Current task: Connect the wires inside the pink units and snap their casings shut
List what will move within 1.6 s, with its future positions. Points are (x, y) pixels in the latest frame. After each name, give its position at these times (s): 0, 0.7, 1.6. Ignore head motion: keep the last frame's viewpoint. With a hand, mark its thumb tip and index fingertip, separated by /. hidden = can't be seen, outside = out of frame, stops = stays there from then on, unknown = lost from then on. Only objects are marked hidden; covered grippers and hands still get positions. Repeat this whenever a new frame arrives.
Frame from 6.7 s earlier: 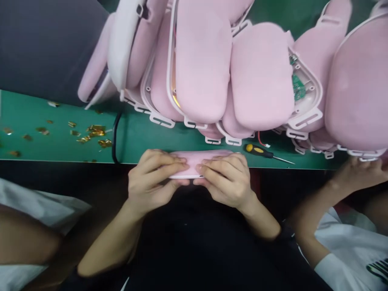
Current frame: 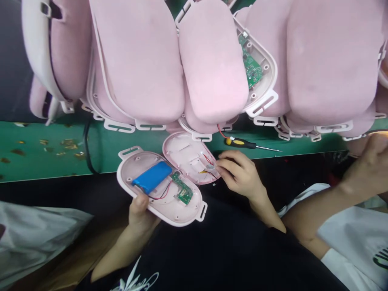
pink padded unit with blue battery: (170, 179) (145, 189) (121, 183)
left hand: (141, 189)/(171, 181) (99, 198)/(147, 184) (72, 204)/(129, 166)
right hand: (220, 167)/(215, 166) (188, 193)/(185, 194) (142, 199)/(143, 195)

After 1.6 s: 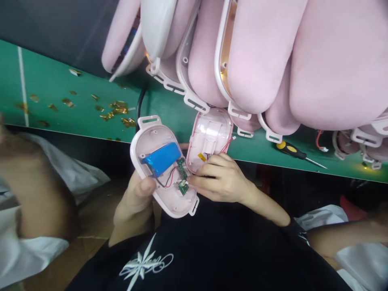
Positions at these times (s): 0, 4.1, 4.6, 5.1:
pink padded unit with blue battery: (176, 164) (192, 164) (203, 180) (204, 189)
right hand: (189, 184)/(189, 181) (210, 179)/(212, 176) (239, 176)/(261, 150) (236, 194)/(259, 187)

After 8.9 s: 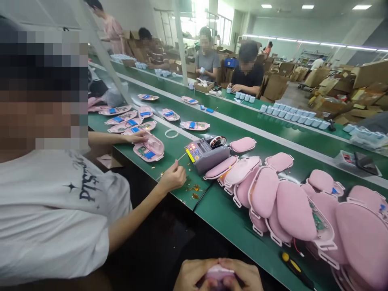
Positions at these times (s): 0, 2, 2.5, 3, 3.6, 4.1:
pink padded unit with blue battery: (219, 275) (243, 244) (238, 233) (247, 243) (240, 237) (268, 230)
left hand: outside/(224, 265) (241, 234)/(240, 228) (242, 258)/(243, 247) (242, 247)/(240, 233) (230, 239)/(236, 235) (221, 219)/(225, 210)

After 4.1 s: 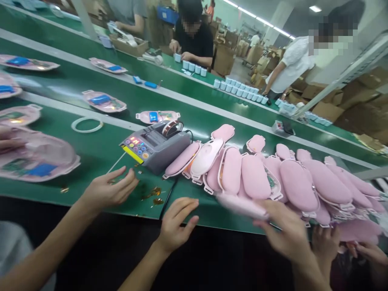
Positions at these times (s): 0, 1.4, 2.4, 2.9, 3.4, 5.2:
pink padded unit with orange light: hidden (189, 262) (202, 239) (204, 238) stops
left hand: (198, 214)/(201, 204) (189, 271)/(183, 221) (196, 240)/(194, 221) (198, 226)/(200, 211) (198, 228)/(199, 213) (205, 232)/(198, 215)
right hand: (257, 210)/(257, 201) (203, 242)/(208, 229) (198, 211)/(197, 212) (206, 221)/(203, 224) (199, 232)/(198, 231) (200, 229)/(200, 234)

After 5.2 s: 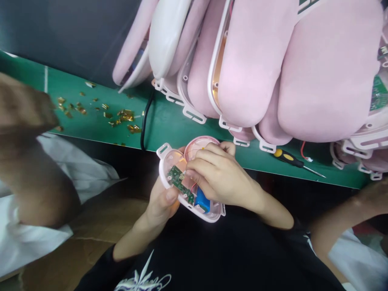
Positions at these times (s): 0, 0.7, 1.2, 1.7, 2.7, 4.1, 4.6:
left hand: (177, 188)/(185, 152) (172, 199)/(194, 153) (176, 185)/(193, 149) (175, 185)/(188, 150) unknown
right hand: (188, 170)/(191, 175) (184, 170)/(188, 166) (187, 170)/(180, 161) (186, 179)/(180, 171) (190, 173)/(181, 163) (196, 171)/(192, 171) (183, 167)/(180, 168)

